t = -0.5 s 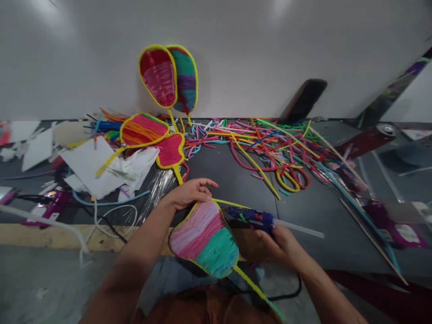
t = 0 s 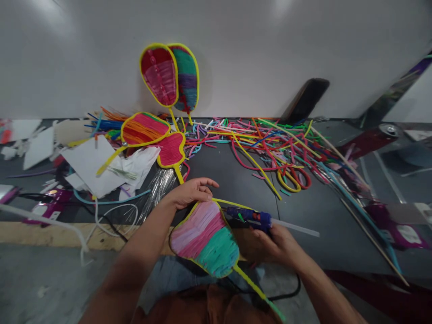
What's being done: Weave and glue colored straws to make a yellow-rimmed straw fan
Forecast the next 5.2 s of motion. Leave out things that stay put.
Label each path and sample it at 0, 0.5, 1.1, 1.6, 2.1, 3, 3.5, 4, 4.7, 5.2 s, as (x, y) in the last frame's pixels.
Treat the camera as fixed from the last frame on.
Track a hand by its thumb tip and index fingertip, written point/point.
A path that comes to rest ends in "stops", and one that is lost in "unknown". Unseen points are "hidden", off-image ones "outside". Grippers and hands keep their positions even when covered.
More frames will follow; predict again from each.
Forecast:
pink and teal fan with yellow rim: (205, 238) (205, 238) (203, 237) (204, 236) (203, 236) (200, 240) (202, 240) (204, 238) (205, 229) (203, 227)
blue hot glue gun: (255, 220) (310, 212) (299, 207) stops
left hand: (212, 200)/(218, 189) (212, 200)/(218, 188) (213, 200)/(218, 188) (212, 200)/(218, 188) (212, 199)/(217, 187) (211, 199)/(218, 190) (217, 209)/(227, 191) (215, 209)/(227, 193) (210, 198)/(219, 185) (210, 197)/(219, 184)
right hand: (253, 229)/(252, 235) (298, 222)/(295, 207) (254, 214)/(243, 204) (231, 221)/(224, 214) (228, 222)/(219, 216) (217, 224)/(218, 224) (218, 221)/(219, 222) (224, 216)/(220, 217) (231, 221)/(234, 224) (228, 221)/(234, 224)

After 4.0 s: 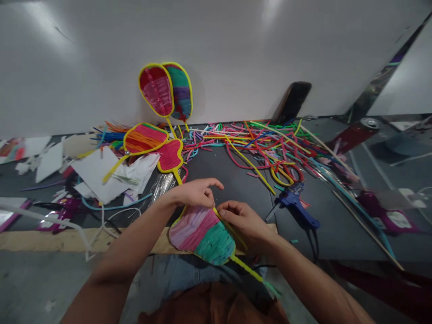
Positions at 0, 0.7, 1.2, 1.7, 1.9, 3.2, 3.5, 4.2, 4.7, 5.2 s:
pink and teal fan with yellow rim: (203, 234) (203, 225) (201, 224) (203, 227) (204, 225) (205, 227) (204, 228) (208, 227) stops
left hand: (211, 206)/(223, 192) (207, 197)/(215, 185) (207, 196)/(215, 184) (210, 197)/(217, 185) (214, 188)/(216, 182) (211, 202)/(227, 191) (212, 203)/(229, 191) (212, 180)/(212, 175) (219, 201)/(215, 179) (220, 200)/(220, 181)
right hand: (219, 212)/(216, 214) (227, 216)/(230, 220) (224, 217)/(230, 220) (225, 219)/(224, 216) (226, 219)/(225, 217) (229, 218)/(227, 219) (226, 215)/(224, 218) (224, 211)/(223, 218) stops

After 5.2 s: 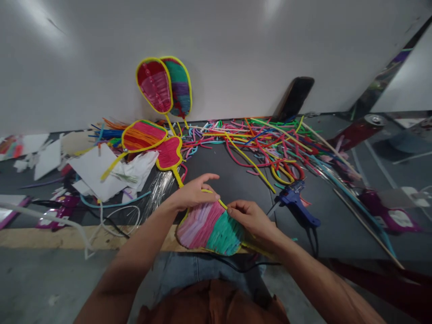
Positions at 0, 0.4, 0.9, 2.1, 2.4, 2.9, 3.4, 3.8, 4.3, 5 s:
blue hot glue gun: (292, 198) (292, 198) hidden (260, 209) (256, 209) (255, 211) (263, 213) (280, 202) (281, 207) (281, 207)
left hand: (219, 198)/(219, 179) (218, 200)/(228, 186) (218, 199)/(227, 187) (220, 199)/(228, 189) (220, 199)/(228, 189) (219, 199)/(228, 189) (220, 198)/(227, 189) (218, 198)/(222, 193) stops
right hand: (226, 209)/(224, 214) (225, 208)/(224, 214) (270, 200)/(265, 192) (259, 217)/(249, 207) (255, 218)/(246, 207) (254, 221)/(246, 206) (264, 221)/(255, 208) (293, 210)/(283, 193) (233, 212)/(225, 200) (233, 214)/(223, 208)

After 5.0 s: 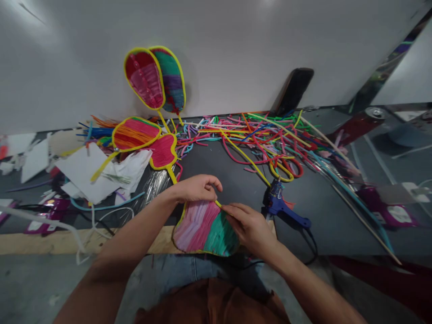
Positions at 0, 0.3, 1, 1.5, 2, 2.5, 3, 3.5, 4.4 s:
pink and teal fan with yellow rim: (206, 228) (206, 228) (200, 238) (203, 239) (199, 249) (197, 244) (199, 238) (197, 242) (198, 225)
left hand: (215, 199)/(221, 194) (214, 200)/(221, 194) (215, 204)/(217, 196) (194, 234)/(205, 212) (195, 240)/(207, 214) (195, 236)/(206, 209) (193, 232)/(204, 206) (207, 209)/(209, 197) (211, 199)/(210, 184)
right hand: (229, 215)/(219, 209) (230, 214)/(219, 211) (221, 224)/(219, 223) (226, 225)/(222, 217) (226, 233)/(217, 218) (228, 233)/(218, 217) (228, 228)/(218, 220) (224, 230)/(217, 218) (220, 220)/(219, 207)

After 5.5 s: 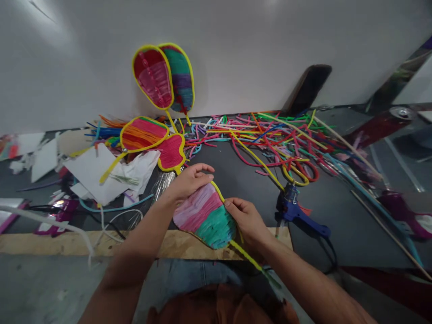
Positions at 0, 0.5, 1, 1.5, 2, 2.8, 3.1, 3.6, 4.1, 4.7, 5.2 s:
left hand: (216, 177)/(215, 173) (210, 186)/(210, 171) (211, 210)/(213, 191) (213, 210)/(214, 191) (211, 210)/(218, 193) (211, 209)/(218, 196) (211, 209)/(218, 197) (213, 207)/(220, 199) stops
right hand: (224, 202)/(221, 207) (222, 202)/(227, 187) (223, 209)/(221, 199) (224, 208)/(218, 202) (224, 217)/(221, 205) (228, 224)/(225, 214) (228, 224)/(225, 214) (227, 224)/(224, 214) (227, 223)/(225, 214) (229, 222)/(225, 213) (263, 176)/(263, 175)

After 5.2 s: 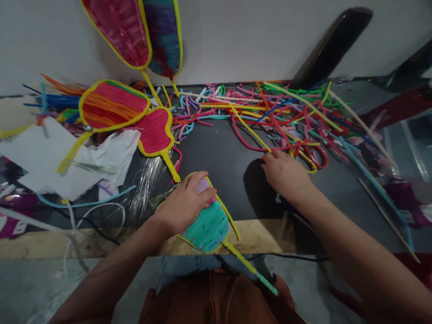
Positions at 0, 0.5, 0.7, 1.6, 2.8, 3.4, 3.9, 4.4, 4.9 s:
left hand: (208, 199)/(214, 193) (209, 200)/(213, 193) (209, 200)/(215, 193) (204, 199)/(213, 186) (209, 198)/(218, 195) (210, 199)/(218, 194) (210, 199)/(220, 192) (211, 233)/(220, 206) (210, 233)/(222, 207)
right hand: (265, 162)/(265, 162) (230, 201)/(221, 200) (227, 205)/(217, 200) (226, 208)/(216, 200) (228, 213)/(218, 203) (235, 229)/(226, 220) (232, 230)/(226, 220) (233, 231)/(226, 222) (236, 245)/(237, 237)

